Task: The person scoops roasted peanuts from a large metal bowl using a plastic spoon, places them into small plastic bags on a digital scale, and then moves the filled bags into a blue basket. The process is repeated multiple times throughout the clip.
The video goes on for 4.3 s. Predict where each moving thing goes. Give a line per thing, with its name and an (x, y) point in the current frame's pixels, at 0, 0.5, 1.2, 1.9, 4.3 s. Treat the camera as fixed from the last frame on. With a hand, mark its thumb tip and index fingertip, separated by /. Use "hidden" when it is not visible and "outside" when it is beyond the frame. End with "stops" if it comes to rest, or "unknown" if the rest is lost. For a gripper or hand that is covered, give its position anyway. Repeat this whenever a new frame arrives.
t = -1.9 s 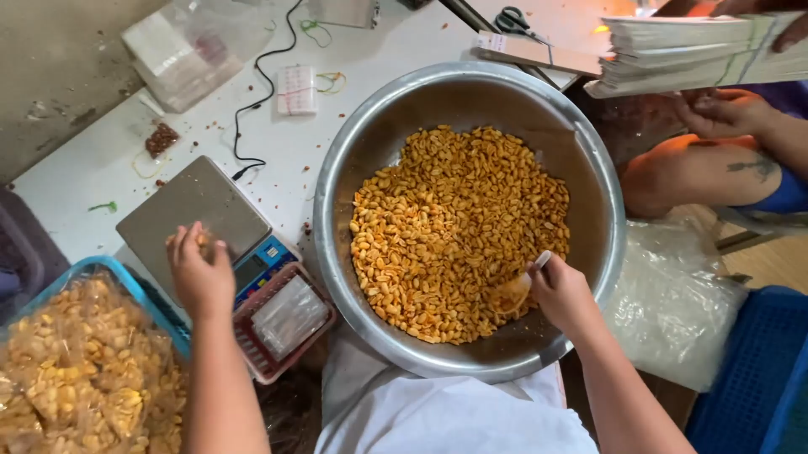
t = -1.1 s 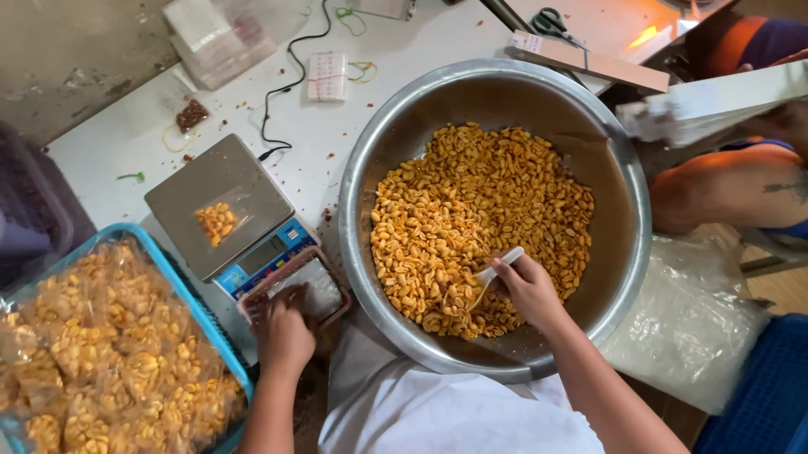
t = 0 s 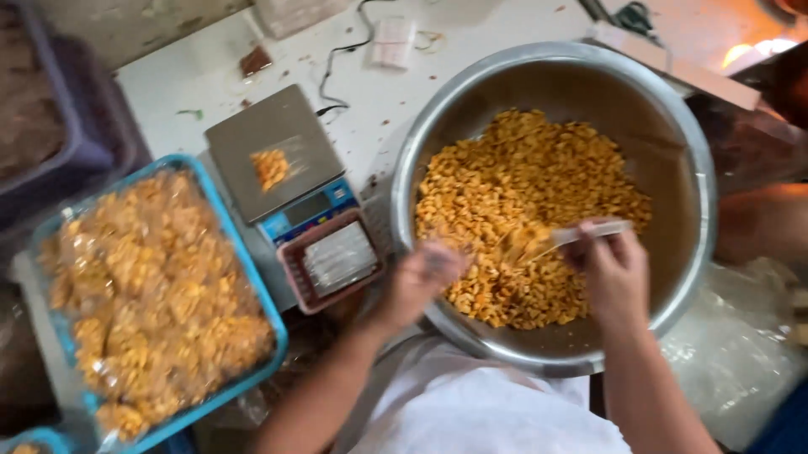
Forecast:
white plastic spoon: (558, 237) (564, 229) (584, 256) (575, 252) (569, 233)
small clear bag of peanuts: (274, 166) (274, 166) (353, 204) (471, 260) (284, 167)
small clear bag of peanuts: (442, 262) (488, 268) (282, 138) (294, 139) hidden
left hand: (458, 271)/(456, 263) (496, 288)/(501, 253) (290, 143)/(284, 124) (492, 279)/(497, 266) (349, 272)/(347, 253)
right hand: (586, 232)/(583, 227) (598, 223)/(592, 223) (612, 249)/(611, 247) (603, 252)/(594, 248) (595, 237)/(599, 237)

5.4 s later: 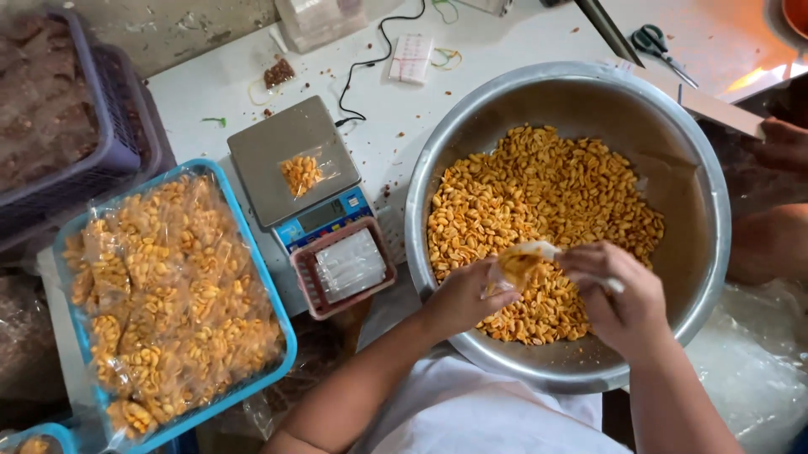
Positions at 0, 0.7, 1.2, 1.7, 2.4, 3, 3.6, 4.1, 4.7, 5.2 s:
white plastic spoon: (555, 260) (552, 306) (559, 293) (570, 269) (536, 289) (576, 240) (568, 267) (566, 277) (597, 263) (612, 264)
small clear bag of peanuts: (304, 173) (304, 173) (269, 174) (155, 304) hidden hidden hidden hidden hidden hidden
small clear bag of peanuts: (502, 277) (377, 164) (270, 159) (268, 161) (268, 161) (268, 161) (268, 161) (268, 161) (504, 290) (486, 258)
small clear bag of peanuts: hidden hidden hidden hidden hidden (479, 273) (482, 271) (292, 168) (287, 179) (287, 179)
left hand: (517, 296)/(512, 281) (370, 162)/(384, 166) (308, 165)/(309, 158) (170, 293)/(152, 290) (353, 290)/(348, 265) (485, 288)/(485, 281) (479, 277)/(486, 276) (321, 167)/(277, 147) (506, 315)/(522, 276) (481, 261)/(494, 252)
right hand: (599, 274)/(573, 269) (565, 300)/(556, 300) (575, 284)/(571, 280) (582, 259)/(588, 263) (537, 282)/(530, 292) (607, 232)/(600, 233) (585, 271)/(577, 259) (590, 271)/(584, 271) (626, 262)/(618, 262) (646, 274)/(643, 266)

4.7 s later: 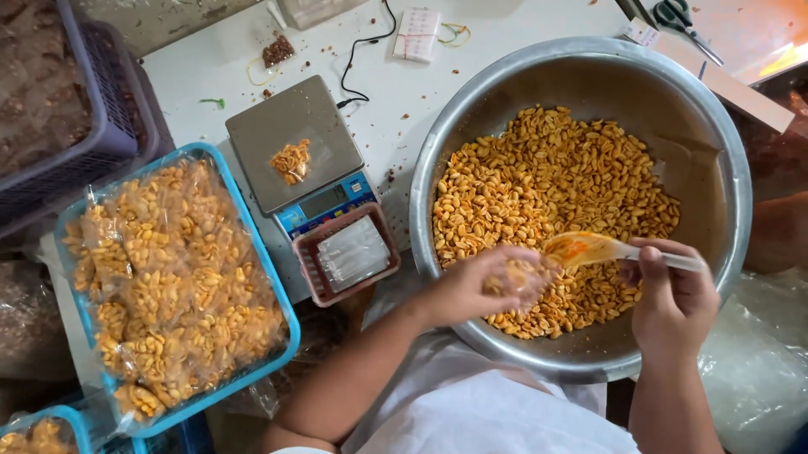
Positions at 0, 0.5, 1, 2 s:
white plastic spoon: (616, 250) (632, 251) (553, 284) (550, 261)
small clear bag of peanuts: (518, 277) (499, 245) (280, 136) (273, 142)
small clear bag of peanuts: (293, 160) (293, 160) (353, 195) (482, 270)
left hand: (519, 303)/(537, 263) (494, 247)/(507, 238) (337, 159)/(316, 143) (488, 287)/(503, 246)
right hand: (648, 249)/(639, 249) (669, 262)/(666, 253) (572, 275)/(567, 276) (577, 261)/(568, 258)

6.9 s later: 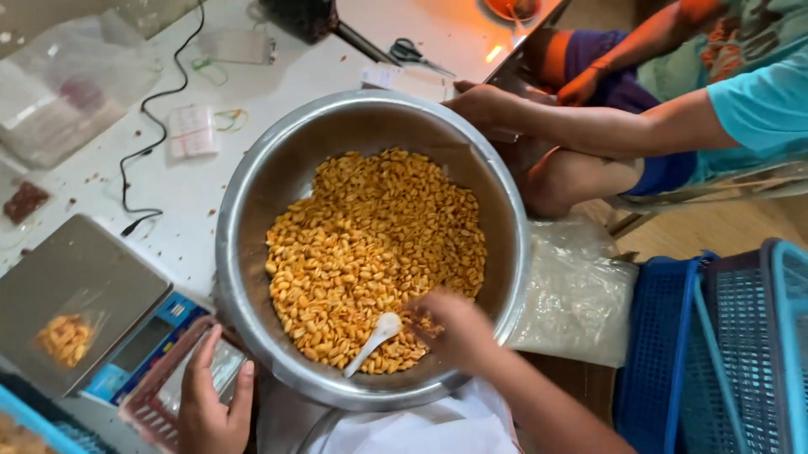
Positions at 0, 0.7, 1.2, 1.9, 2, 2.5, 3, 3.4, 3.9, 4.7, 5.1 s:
white plastic spoon: (376, 340) (356, 349) (405, 312) (485, 258) (484, 261) (488, 256) stops
left hand: (247, 368)/(213, 335) (273, 331)/(206, 309) (254, 333)/(184, 317) (279, 291)/(207, 267) (275, 292)/(208, 269) (272, 295)/(205, 274) unknown
right hand: (410, 329)/(405, 308) (374, 344)/(365, 336) (408, 302)/(416, 310) (496, 250)/(491, 253) stops

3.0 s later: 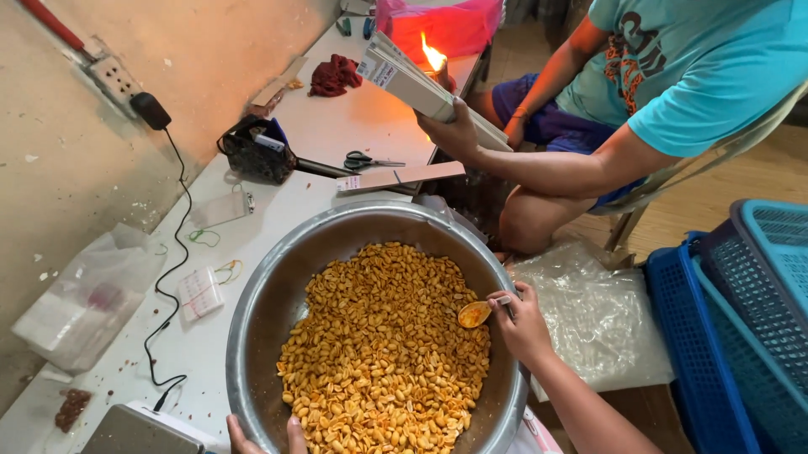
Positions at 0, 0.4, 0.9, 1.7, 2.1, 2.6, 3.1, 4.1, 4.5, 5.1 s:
right hand: (492, 302)/(488, 302) (492, 301)/(487, 302) (492, 301)/(488, 302) (491, 302)/(488, 303) (491, 301)/(488, 302) (491, 301)/(488, 302) (493, 302)/(490, 302) (496, 300)/(491, 283) (496, 298)/(506, 264) (502, 301)/(506, 275)

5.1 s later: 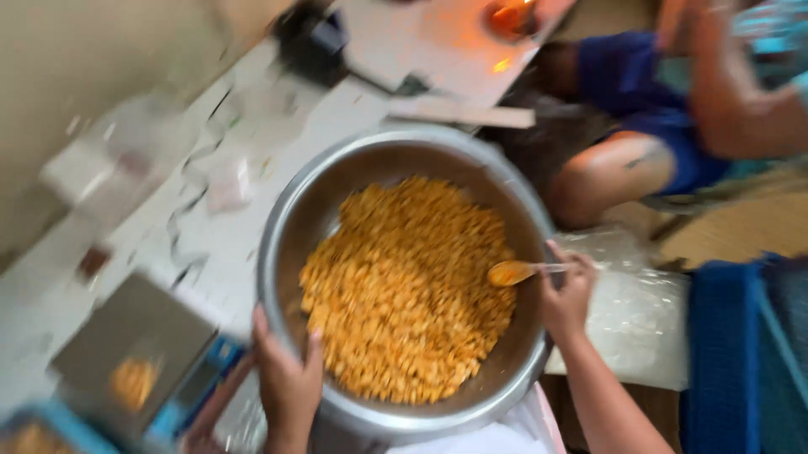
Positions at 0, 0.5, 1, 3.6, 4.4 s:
white plastic spoon: (525, 270) (470, 320) (424, 312) hidden hidden
light blue basket of bagged peanuts: (44, 436) (44, 436) (44, 436) (44, 436) outside
small clear bag of peanuts: (135, 381) (135, 381) (135, 381) outside hidden
left hand: (311, 338)/(255, 313) (263, 443)/(252, 410) (236, 413)/(241, 392) outside outside
right hand: (540, 269)/(552, 244) (468, 304)/(474, 304) (434, 297)/(431, 301) unknown

